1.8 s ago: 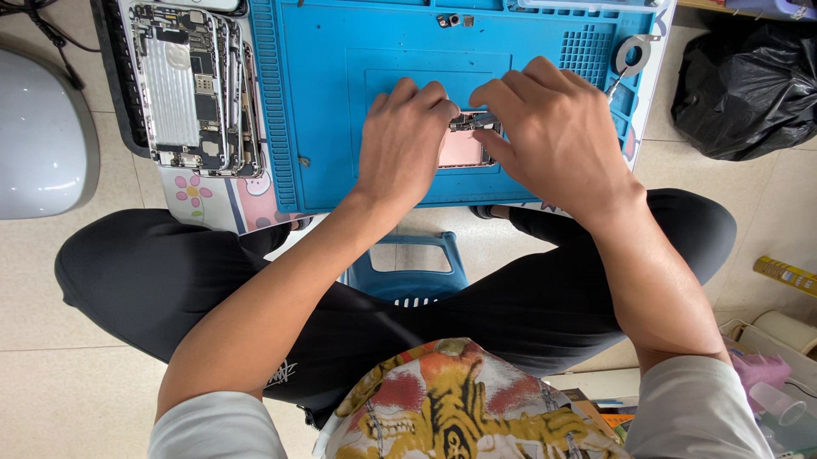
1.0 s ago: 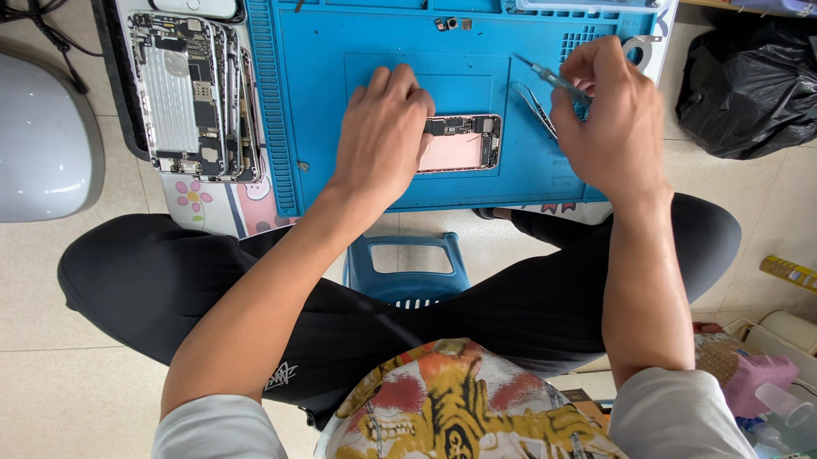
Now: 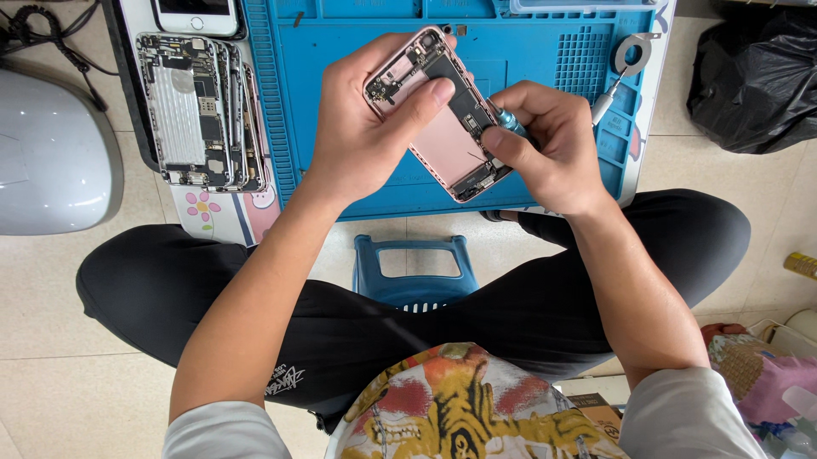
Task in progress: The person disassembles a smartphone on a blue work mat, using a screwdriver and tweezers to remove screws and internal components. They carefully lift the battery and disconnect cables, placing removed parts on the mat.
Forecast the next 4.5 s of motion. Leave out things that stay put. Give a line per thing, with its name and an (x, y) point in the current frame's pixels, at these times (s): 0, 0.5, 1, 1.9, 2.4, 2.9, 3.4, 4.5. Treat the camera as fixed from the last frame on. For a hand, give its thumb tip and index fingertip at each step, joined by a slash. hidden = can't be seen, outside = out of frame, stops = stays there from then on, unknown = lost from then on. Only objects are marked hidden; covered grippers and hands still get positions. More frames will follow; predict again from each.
pink opened smartphone housing: (438, 115) (438, 124) (427, 114) (430, 121) (432, 125) (440, 141) stops
light blue screwdriver: (507, 120) (512, 127) (543, 121) (535, 131) (515, 128) (502, 126) hidden (488, 128)
black phone logic board: (460, 97) (459, 102) (448, 105) (450, 110) (448, 117) (448, 127) stops
left hand: (449, 82)/(452, 47) (453, 89)/(455, 59) (441, 82)/(435, 56) (442, 85)/(437, 66) (439, 91)/(432, 76) (438, 118)/(421, 96) stops
right hand: (486, 130)/(481, 120) (485, 130)/(485, 135) (515, 118)/(521, 106) (504, 121)/(511, 123) (485, 129)/(515, 123) (482, 123)/(494, 111) (478, 124)/(495, 117) (475, 134)/(512, 129)

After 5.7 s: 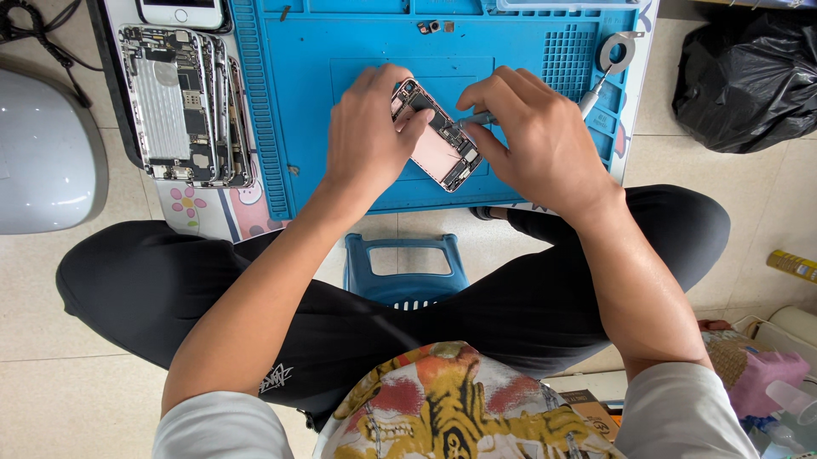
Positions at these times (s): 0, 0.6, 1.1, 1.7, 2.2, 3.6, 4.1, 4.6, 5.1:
light blue screwdriver: (483, 117) (489, 116) (537, 83) (537, 69) (527, 69) stops
silver screwdriver: (588, 101) (588, 101) hidden hidden (585, 109) (513, 110) (487, 123) stops
left hand: (429, 110)/(410, 82) (429, 115)/(404, 78) (421, 116)/(422, 114) (424, 121)/(424, 114) (427, 125)/(426, 114) (429, 129)/(425, 110) (423, 119)/(425, 110) stops
right hand: (470, 122)/(468, 107) (475, 123)/(478, 92) (512, 75)/(531, 75) (535, 79)/(547, 67) (567, 111)/(601, 123) (515, 93)/(531, 97) (461, 122)/(485, 117) stops

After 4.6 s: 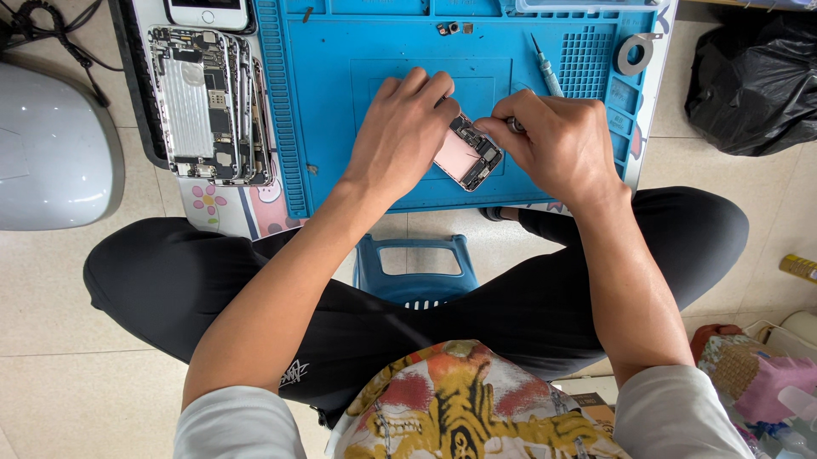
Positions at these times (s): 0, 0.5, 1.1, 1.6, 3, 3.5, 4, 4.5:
silver screwdriver: (511, 125) (510, 125) (472, 129) (482, 124) (561, 86) (514, 117) (517, 114) (560, 93)
right hand: (482, 124)/(504, 117) (481, 124)/(502, 119) (480, 126)/(476, 121) (471, 117)/(489, 112) (543, 88)/(563, 76) (491, 124)/(500, 114) (497, 118)/(508, 109) (534, 91)/(554, 86)

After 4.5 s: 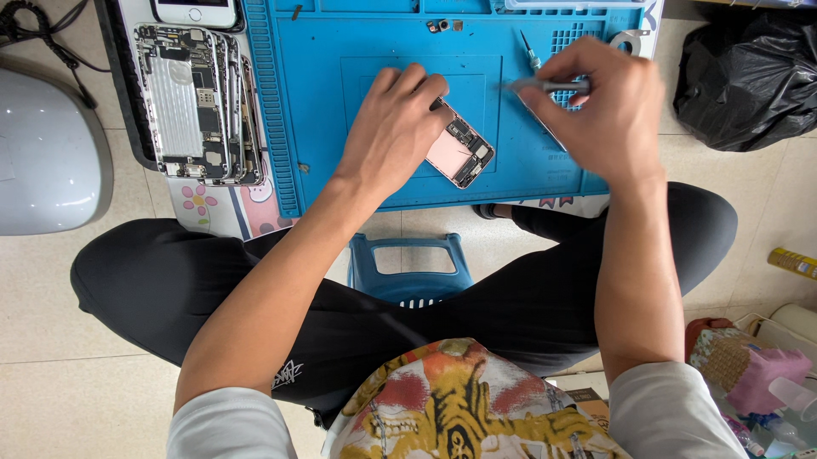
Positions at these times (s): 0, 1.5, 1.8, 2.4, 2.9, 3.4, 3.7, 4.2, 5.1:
light blue screwdriver: (535, 62) (533, 103) (516, 122) (527, 103) (532, 101) (559, 57) (551, 60) stops
silver screwdriver: (549, 87) hidden hidden hidden hidden hidden hidden (587, 97) (587, 97)
left hand: (436, 121)/(439, 114) (444, 122)/(444, 110) (443, 119)/(442, 112) (445, 132)/(456, 94) (462, 139)/(469, 88) (439, 128)/(443, 97) (435, 110)/(435, 112) (432, 103)/(427, 115) (430, 104)/(424, 112)
right hand: (523, 86)/(544, 80) (522, 110)/(531, 100) (508, 126)/(512, 117) (526, 106)/(531, 97) (528, 106)/(532, 93) (556, 64)/(568, 67) (527, 77)/(526, 77) (458, 132)/(454, 135) (448, 140)/(454, 149)

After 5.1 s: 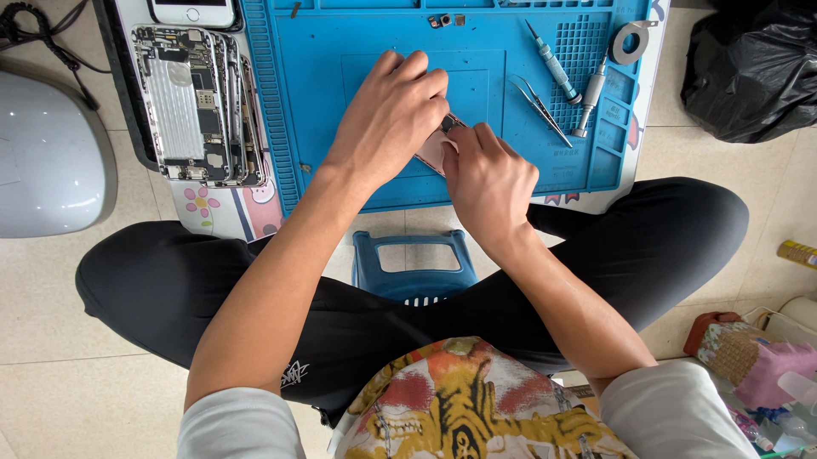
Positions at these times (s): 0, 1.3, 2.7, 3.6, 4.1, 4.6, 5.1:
curved metal tweezers: (544, 112) (544, 112) (482, 138) (498, 135) (483, 149) (485, 143) (478, 146)
left hand: (432, 103)/(425, 112) (430, 106)/(424, 112) (436, 107)/(428, 118) (426, 107)/(424, 120) (435, 120)/(427, 112) (415, 102)/(419, 102) (413, 104)/(410, 120)
right hand: (451, 139)/(456, 149) (486, 119)/(488, 113) (472, 133)/(473, 132) (471, 144)/(482, 128) (477, 148)/(469, 139) (468, 136)/(473, 121) (456, 138)/(466, 122)

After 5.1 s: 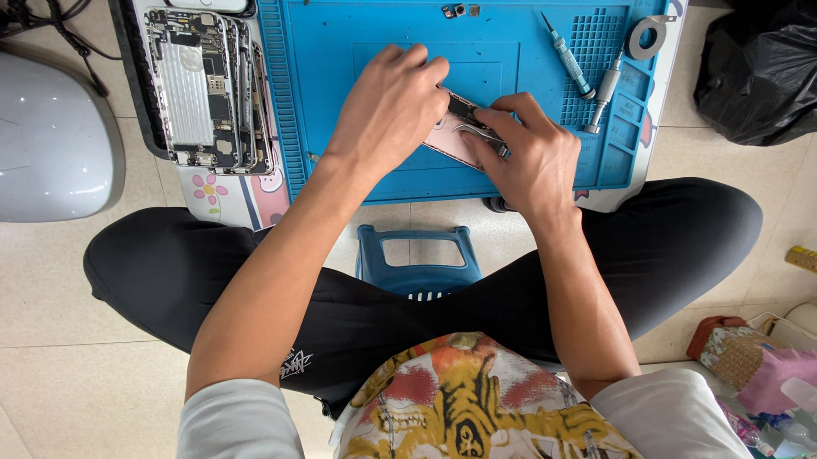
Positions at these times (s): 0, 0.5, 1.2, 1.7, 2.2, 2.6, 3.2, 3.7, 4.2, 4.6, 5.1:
curved metal tweezers: (490, 138) (477, 128) (466, 132) (478, 119) (482, 115) (482, 117) (487, 126) (492, 114) stops
black phone logic board: (460, 110) (445, 103) (451, 98) (452, 92) (453, 89) (450, 99) (452, 112) stops
left hand: (424, 95)/(420, 111) (414, 142)/(430, 99) (419, 123)/(432, 73) (430, 104)/(417, 95) (432, 101)/(418, 95) (427, 104)/(419, 85) (409, 92)/(424, 86) (416, 109)/(438, 98) (412, 94)/(411, 102) (423, 136)/(418, 125) (421, 128)/(420, 128)
right hand: (467, 130)/(477, 115) (451, 120)/(460, 104) (450, 123)/(463, 113) (462, 106)/(466, 107) (461, 105)/(464, 106) (455, 114)/(466, 107) (463, 126)/(461, 120) (470, 115)/(469, 101) (475, 108)/(471, 98) (470, 110)/(467, 101) (468, 108)/(468, 100)

